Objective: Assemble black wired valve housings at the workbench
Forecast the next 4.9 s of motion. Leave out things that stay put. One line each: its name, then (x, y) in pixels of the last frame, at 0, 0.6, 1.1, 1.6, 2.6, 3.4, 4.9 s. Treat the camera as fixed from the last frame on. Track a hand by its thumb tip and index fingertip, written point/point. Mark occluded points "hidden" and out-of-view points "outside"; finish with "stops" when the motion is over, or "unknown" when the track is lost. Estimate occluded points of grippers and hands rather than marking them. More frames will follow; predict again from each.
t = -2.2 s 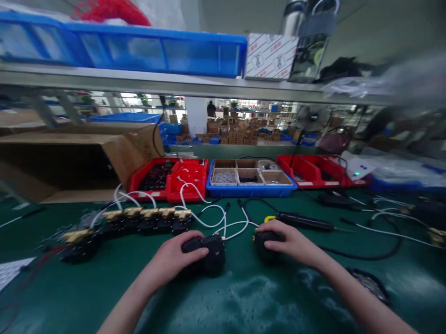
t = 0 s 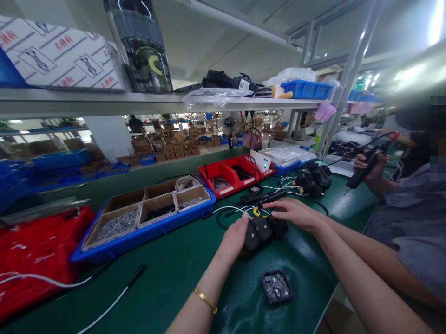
pair of black wired valve housings: (256, 232) (254, 235) (232, 266) hidden hidden hidden hidden
left hand: (248, 213)/(250, 219) (232, 213)/(239, 219) outside unknown
right hand: (270, 215)/(262, 208) (285, 202)/(280, 197) unknown

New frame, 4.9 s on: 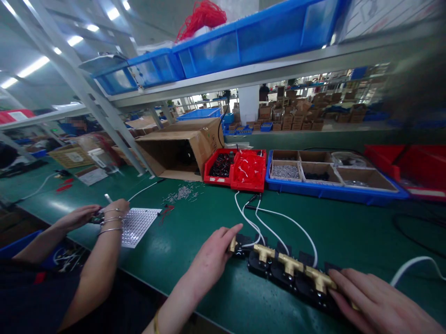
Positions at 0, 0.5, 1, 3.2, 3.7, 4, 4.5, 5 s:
row of black valve housings with brass fittings: (287, 271) (289, 271) (286, 268) (327, 264) stops
left hand: (226, 254)/(241, 227) (242, 269)/(248, 228) (245, 265)/(264, 241) unknown

